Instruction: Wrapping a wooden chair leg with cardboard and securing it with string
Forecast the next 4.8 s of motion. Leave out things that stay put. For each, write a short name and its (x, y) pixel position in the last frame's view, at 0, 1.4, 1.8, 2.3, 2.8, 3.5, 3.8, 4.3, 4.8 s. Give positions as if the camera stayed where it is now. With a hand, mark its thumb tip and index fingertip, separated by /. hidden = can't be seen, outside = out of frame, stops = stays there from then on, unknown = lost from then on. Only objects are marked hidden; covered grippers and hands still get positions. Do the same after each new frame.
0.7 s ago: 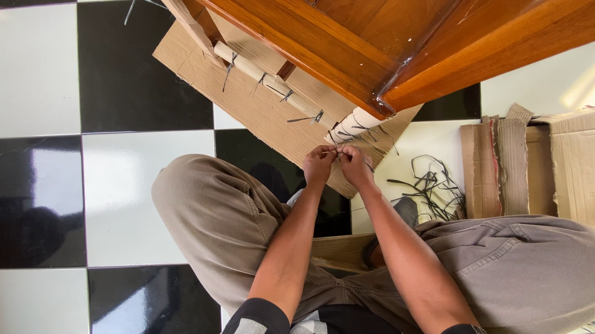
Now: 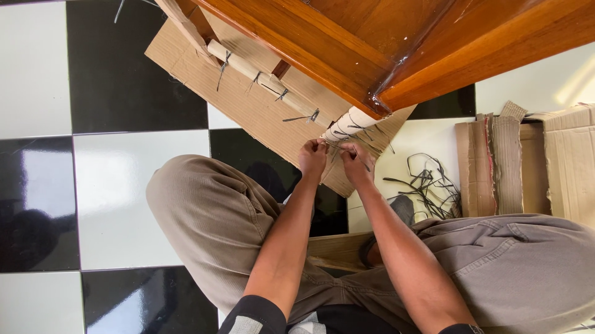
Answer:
left hand: (323, 144)/(325, 144) (321, 144)/(319, 142) (316, 149)/(316, 146) (331, 161)/(332, 158) (330, 167)/(332, 164) (353, 170)/(355, 171) (338, 159)/(344, 157) (338, 160)/(346, 168) (347, 158)/(350, 169)
right hand: (344, 151)/(342, 148) (339, 170)/(341, 168) (353, 178)/(351, 176) (377, 171)/(383, 162) (387, 158)/(386, 143) (355, 181)/(353, 183) (376, 179)/(373, 186) (407, 167)/(400, 172) (362, 178)/(358, 186)

